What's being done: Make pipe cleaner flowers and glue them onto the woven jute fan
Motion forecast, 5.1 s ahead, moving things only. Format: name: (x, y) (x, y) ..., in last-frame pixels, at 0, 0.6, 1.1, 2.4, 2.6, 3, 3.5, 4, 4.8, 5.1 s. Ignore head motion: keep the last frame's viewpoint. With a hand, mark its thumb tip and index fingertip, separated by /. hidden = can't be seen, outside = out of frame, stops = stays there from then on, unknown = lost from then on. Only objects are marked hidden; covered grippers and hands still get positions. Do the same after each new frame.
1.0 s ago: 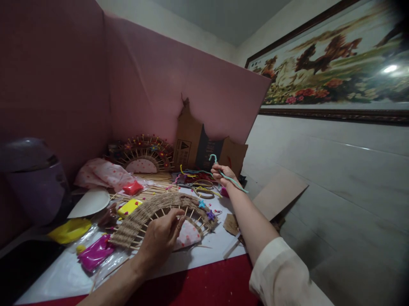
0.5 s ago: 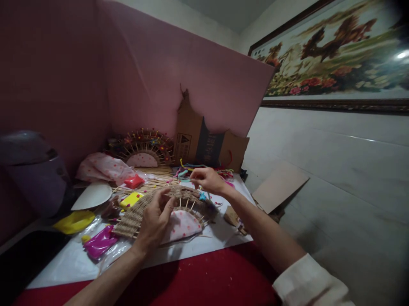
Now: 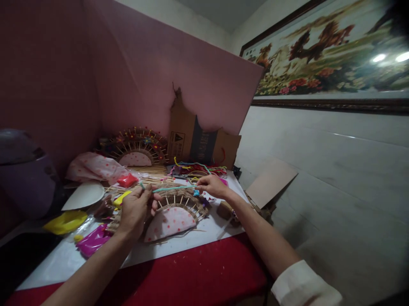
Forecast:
mint green pipe cleaner: (175, 188) (159, 186) (156, 189) (196, 192) (204, 201) (209, 198) (191, 184) (188, 175) (183, 204) (186, 203)
left hand: (157, 185)/(157, 188) (131, 179)/(132, 183) (119, 178)/(121, 181) (168, 206)/(160, 214) (184, 225)/(174, 233) (191, 219)/(179, 231) (159, 188)/(154, 197) (167, 193)/(162, 201) (182, 209)/(179, 216) (181, 209)/(179, 210)
right hand: (196, 187)/(196, 190) (200, 191)/(194, 192) (193, 201)/(190, 201) (227, 171)/(227, 177) (232, 171)/(230, 178) (235, 171)/(234, 180) (234, 170)/(229, 183) (201, 190)/(214, 173) (192, 207)/(184, 207) (194, 206)/(186, 205)

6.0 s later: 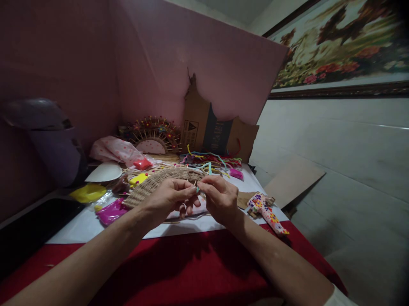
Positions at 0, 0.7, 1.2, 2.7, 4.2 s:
mint green pipe cleaner: (198, 187) (196, 184) (196, 185) (194, 188) (196, 177)
left hand: (200, 189)/(197, 198) (193, 187)/(195, 189) (192, 188)/(193, 189) (196, 190)/(192, 196) (191, 199)/(184, 205)
right hand: (205, 187)/(198, 188) (206, 186)/(199, 184) (205, 186)/(198, 186) (203, 188)/(195, 188) (195, 197)/(189, 199)

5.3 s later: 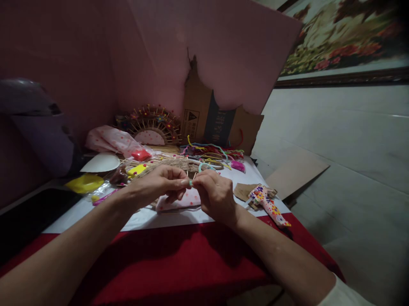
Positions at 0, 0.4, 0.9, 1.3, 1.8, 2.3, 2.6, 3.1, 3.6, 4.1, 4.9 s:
left hand: (190, 184)/(185, 192) (191, 183)/(186, 191) (185, 190)/(183, 195) (190, 181)/(185, 190) (186, 193)/(179, 200) (194, 180)/(186, 190) (193, 181)/(186, 190) (190, 186)/(184, 192) (189, 186)/(182, 190) (192, 186)/(186, 191) (191, 175)/(186, 189)
right hand: (197, 186)/(193, 189) (197, 183)/(192, 183) (194, 192)/(189, 193) (196, 185)/(190, 184) (194, 192)/(186, 195) (197, 184)/(195, 186) (196, 184)/(193, 183) (196, 186)/(189, 186) (196, 185)/(193, 188) (199, 185)/(195, 187) (199, 183)/(196, 186)

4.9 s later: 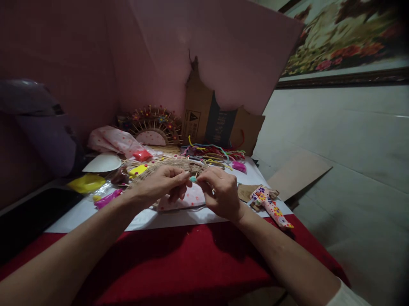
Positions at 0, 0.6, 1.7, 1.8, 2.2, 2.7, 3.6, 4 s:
mint green pipe cleaner: (193, 179) hidden hidden hidden (197, 174) (190, 179) (228, 187) (227, 188)
left hand: (192, 175)/(188, 189) (189, 192)/(179, 199) (192, 190)/(183, 199) (194, 185)/(184, 195) (191, 177)/(184, 186) (190, 178)/(181, 186) (186, 185)/(177, 192) (185, 194)/(174, 201)
right hand: (200, 183)/(198, 186) (194, 191)/(189, 194) (193, 191)/(189, 196) (195, 185)/(191, 190) (212, 168)/(207, 169) (192, 185)/(189, 182) (189, 192)/(190, 195) (188, 196)/(191, 201)

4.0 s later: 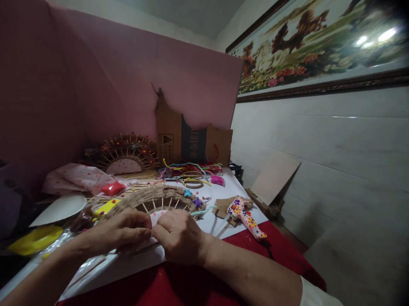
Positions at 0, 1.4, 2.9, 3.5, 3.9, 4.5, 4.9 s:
mint green pipe cleaner: (198, 214) (203, 215) (153, 221) (203, 218) stops
right hand: (156, 233)/(161, 237) (149, 242)/(151, 243) (160, 233)/(157, 233) (162, 232)/(160, 236) (161, 235)/(161, 236) (165, 223)/(163, 229) (163, 226)/(155, 224)

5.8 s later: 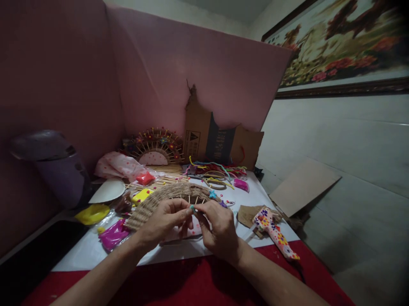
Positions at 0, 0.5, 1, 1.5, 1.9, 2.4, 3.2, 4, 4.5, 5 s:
mint green pipe cleaner: (193, 208) (192, 212) (193, 211) (192, 211) (192, 210) (193, 209) (193, 204) (195, 229) (193, 225) (192, 214)
left hand: (194, 210)/(192, 219) (197, 212)/(191, 223) (191, 209)/(190, 219) (197, 212)/(192, 221) (194, 210)/(189, 218) (196, 210)/(192, 219) (193, 205)/(192, 215) (197, 214)/(192, 226) (197, 211)/(193, 227) (196, 206)/(191, 219)

